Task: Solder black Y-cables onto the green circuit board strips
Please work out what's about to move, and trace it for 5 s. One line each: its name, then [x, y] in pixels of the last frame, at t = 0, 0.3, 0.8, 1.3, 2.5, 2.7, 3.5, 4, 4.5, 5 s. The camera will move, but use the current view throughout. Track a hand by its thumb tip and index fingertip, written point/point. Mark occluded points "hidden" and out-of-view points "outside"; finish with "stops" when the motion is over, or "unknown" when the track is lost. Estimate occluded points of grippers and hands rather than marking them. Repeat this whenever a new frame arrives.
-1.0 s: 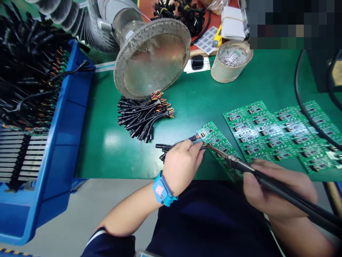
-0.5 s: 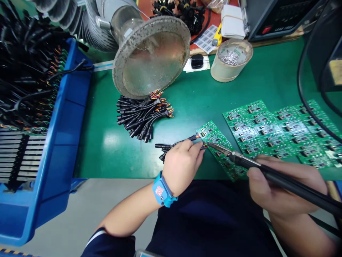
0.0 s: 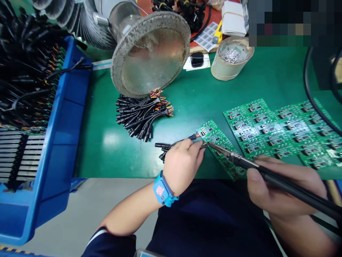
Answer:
soldering iron: [270, 175] [272, 171] [270, 171] [277, 168] [268, 172] [268, 170] [266, 169] [267, 166] [273, 163] [268, 163]
right hand: [244, 168]/[251, 165] [249, 169]/[266, 161] [246, 167]/[252, 163] [251, 168]/[274, 161] [242, 168]/[252, 156] [244, 165]/[255, 157] [243, 166]/[249, 159] [245, 164]/[254, 158] [250, 162]/[263, 158] [248, 162]/[261, 155]

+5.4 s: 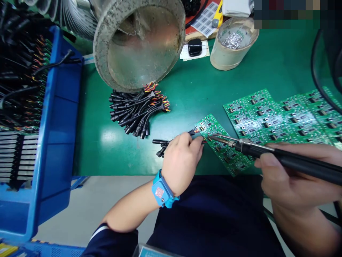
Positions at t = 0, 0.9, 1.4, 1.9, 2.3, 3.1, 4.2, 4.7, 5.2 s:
soldering iron: [278, 156] [269, 162] [271, 161] [270, 177] [270, 188] [272, 186] [268, 190] [271, 184] [270, 171]
black Y-cable: [178, 146] [177, 146] [177, 146] [177, 146] [179, 147] [177, 147] [177, 146] [177, 147] [178, 157]
left hand: [201, 145]/[200, 138] [201, 146]/[201, 138] [202, 146]/[200, 137] [203, 145]/[200, 137] [203, 145]/[201, 135] [202, 144]/[201, 138] [204, 146]/[203, 140] [206, 146]/[204, 140] [152, 115]/[150, 109]
right hand: [255, 155]/[273, 144] [243, 158]/[254, 148] [248, 157]/[265, 149] unknown

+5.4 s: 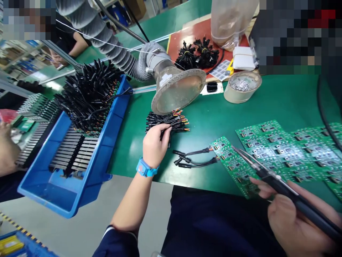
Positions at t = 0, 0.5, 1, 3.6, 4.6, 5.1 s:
soldering iron: [280, 187] [269, 164] [257, 181] [301, 208] [293, 204] [295, 201]
black Y-cable: [170, 130] [223, 171] [220, 174] [212, 173] stops
left hand: [172, 131]/[173, 126] [225, 176]/[224, 170] [229, 174]/[230, 175] [223, 175]/[224, 166] stops
right hand: [272, 191]/[276, 184] [243, 164]/[252, 146] [236, 173]/[234, 161] [279, 199]/[286, 203] [274, 198]/[280, 194] [273, 193]/[280, 188]

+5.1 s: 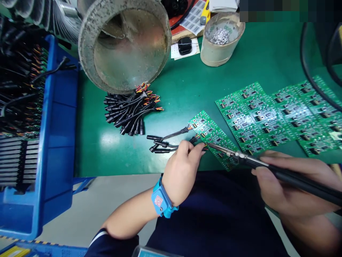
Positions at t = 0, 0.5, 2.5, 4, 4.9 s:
soldering iron: [274, 171] hidden hidden [269, 187] [252, 187]
green circuit board strip: [214, 138] [214, 138] [214, 138] [209, 135] [206, 132]
black Y-cable: [191, 154] [191, 154] [192, 155] [190, 149] [184, 151]
left hand: [202, 154]/[203, 142] [201, 154]/[203, 143] [205, 152]/[200, 145] [198, 146]/[195, 141] [192, 146]/[197, 139]

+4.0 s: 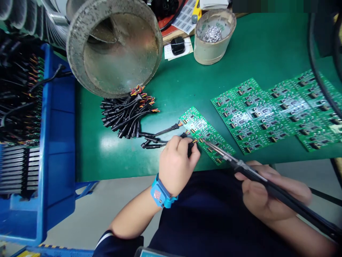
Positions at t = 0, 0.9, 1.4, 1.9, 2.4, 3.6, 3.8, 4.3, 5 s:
soldering iron: [267, 186] [251, 186] [252, 185] [250, 174] [247, 164] [250, 142] [246, 138] [256, 146] [279, 172]
green circuit board strip: [206, 134] [203, 132] [203, 133] [200, 130] stops
black Y-cable: [187, 150] [182, 152] [182, 153] [181, 158] [169, 152] stops
black Y-cable: hidden hidden hidden hidden [139, 116] [211, 169] [209, 172] [200, 171] [185, 157]
left hand: [195, 146]/[192, 141] [189, 146]/[194, 139] [190, 147]/[195, 140] [184, 162]/[185, 143] [151, 123]/[151, 116] [213, 152]/[205, 151] [215, 156]/[208, 155] [206, 149]/[198, 150] [197, 157]/[198, 145]
right hand: [248, 182]/[264, 175] [232, 180]/[238, 172] [233, 179]/[243, 172] unknown

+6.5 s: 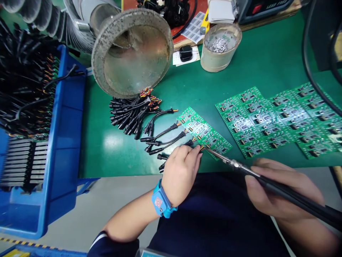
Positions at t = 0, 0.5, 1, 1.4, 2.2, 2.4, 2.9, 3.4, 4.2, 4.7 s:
soldering iron: [266, 182] [267, 181] [276, 182] [269, 183] [268, 183] [268, 183] [267, 183] [275, 185] [262, 177] [266, 173]
right hand: [242, 177]/[247, 170] [245, 178]/[251, 170] [259, 179]/[265, 181] [249, 177]/[253, 175] [248, 180]/[252, 174] [247, 180]/[253, 173] [247, 180]/[249, 174] [255, 181]/[261, 183] [242, 174]/[243, 173] [248, 172]/[257, 181]

